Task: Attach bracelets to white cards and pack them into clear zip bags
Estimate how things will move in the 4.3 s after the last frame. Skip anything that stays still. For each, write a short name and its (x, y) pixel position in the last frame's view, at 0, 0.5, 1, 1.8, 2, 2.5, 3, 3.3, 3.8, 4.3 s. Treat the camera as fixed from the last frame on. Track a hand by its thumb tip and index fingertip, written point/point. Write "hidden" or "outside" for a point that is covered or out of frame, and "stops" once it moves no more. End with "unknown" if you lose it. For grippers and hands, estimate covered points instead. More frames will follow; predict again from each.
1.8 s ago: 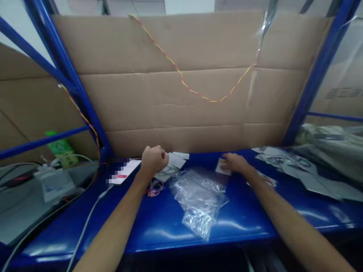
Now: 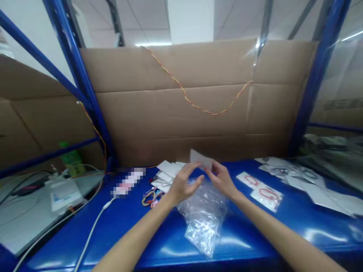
white card: (200, 159) (200, 162) (201, 162) (203, 163) (203, 164) (202, 162) (191, 159) (190, 159) (170, 164) (165, 167)
clear zip bag: (200, 159) (200, 162) (200, 162) (201, 162) (201, 163) (201, 162) (206, 158) (206, 160) (209, 157) (207, 159)
yellow bracelet: hidden hidden hidden (196, 161) (196, 162) (195, 160) (191, 158) (190, 160) (170, 170) hidden
left hand: (201, 177)/(203, 166) (190, 169)/(193, 167) (188, 161)/(186, 162) (193, 165)/(191, 166) (194, 167)/(193, 166) (193, 167)/(193, 163) (184, 160)/(181, 158) (185, 162)/(179, 156) (168, 164)/(168, 162) (167, 166)/(166, 167)
right hand: (203, 168)/(201, 161) (209, 162)/(206, 158) (207, 163)/(203, 162) (209, 161)/(206, 162) (209, 161)/(206, 163) (210, 160)/(207, 162) (215, 156)/(213, 158) (213, 157)/(210, 160) (216, 155)/(215, 158) (216, 156)/(214, 156)

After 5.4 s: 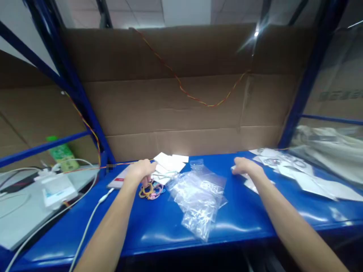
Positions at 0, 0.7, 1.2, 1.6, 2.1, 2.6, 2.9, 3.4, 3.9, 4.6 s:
white card: (242, 171) (216, 153) (205, 167) (201, 169) (190, 155) (162, 150) (158, 157) hidden hidden hidden
clear zip bag: (242, 171) (216, 153) (204, 165) (200, 167) (197, 160) (194, 156) (198, 160) (198, 161) (195, 163) (196, 163)
red bracelet: hidden hidden hidden hidden hidden (193, 158) (199, 161) (199, 164) (195, 165) (194, 165)
left hand: (157, 168)/(151, 178) (182, 160)/(183, 157) (195, 168)/(201, 157) (190, 161)/(193, 159) (178, 149)/(179, 153) (151, 148)/(154, 151) (153, 150)/(154, 153) (175, 153)/(174, 156) (189, 162)/(185, 154) unknown
right hand: (230, 162)/(231, 158) (217, 147)/(212, 145) (204, 158)/(199, 155) (202, 162)/(196, 161) (200, 165)/(197, 159) (202, 160)/(200, 156) (203, 158)/(201, 155) (205, 161)/(205, 160) (206, 159)/(210, 162) (206, 159)/(208, 160)

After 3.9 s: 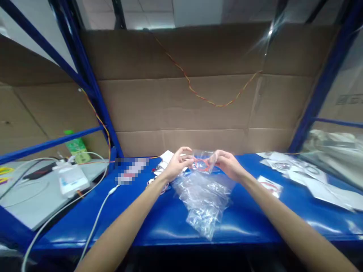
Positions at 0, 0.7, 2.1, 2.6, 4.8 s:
white card: (271, 187) (271, 187) (271, 187) (264, 192) (200, 152)
clear zip bag: (271, 187) (271, 187) (271, 187) (264, 192) (199, 151)
red bracelet: (271, 187) (271, 187) hidden hidden (194, 155)
right hand: (213, 159)/(216, 162) (213, 158)/(214, 160) (215, 161)/(216, 161) (252, 189)/(248, 179) (205, 158)/(202, 159)

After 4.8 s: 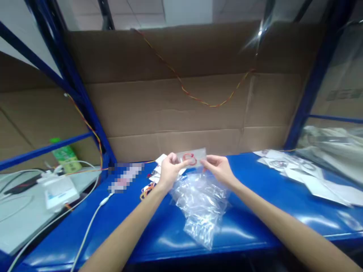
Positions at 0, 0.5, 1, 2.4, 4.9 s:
clear zip bag: (191, 158) (196, 153) (195, 154) (203, 151) hidden
left hand: (191, 161)/(177, 164) (187, 157)/(180, 159) (188, 158)/(185, 156) (185, 157)/(184, 151) (179, 171)/(174, 159)
right hand: (201, 161)/(198, 162) (205, 156)/(203, 158) (205, 157)/(203, 159) (208, 154)/(205, 155) (204, 208)/(195, 178)

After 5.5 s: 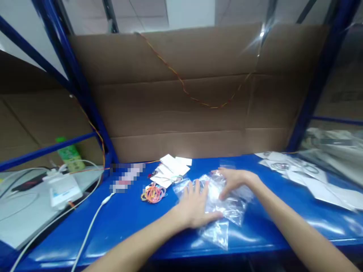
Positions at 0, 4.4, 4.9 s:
pile of clear zip bags: (217, 206) (220, 191) (221, 192)
left hand: (225, 217)/(208, 183) (212, 205)/(215, 202) (181, 174)/(185, 174)
right hand: (222, 199)/(211, 173) (216, 179)/(209, 180) (206, 174)/(203, 174)

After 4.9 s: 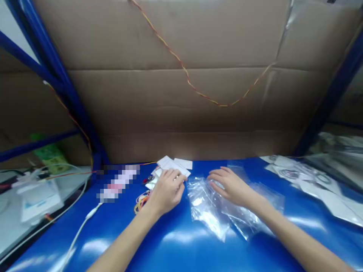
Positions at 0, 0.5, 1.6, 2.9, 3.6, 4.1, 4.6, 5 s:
pile of clear zip bags: (230, 207) (240, 209) stops
clear zip bag: hidden hidden (198, 190) (198, 189) (198, 180) (201, 174) (203, 172) (202, 177)
white card: hidden hidden hidden hidden hidden (168, 165) (167, 164) (186, 162)
left hand: (182, 183)/(187, 183) (201, 203)/(205, 194) (189, 187)/(194, 176) (191, 185)/(193, 171) (178, 181)/(182, 166) (168, 177)/(176, 173) (167, 175)/(175, 171) (175, 175)/(183, 171)
right hand: (211, 183)/(207, 182) (207, 195)/(203, 190) (208, 192)/(205, 187) (206, 184)/(205, 182) (210, 181)/(206, 175) (209, 177)/(208, 177) (211, 174)/(213, 176) (210, 180)/(211, 179)

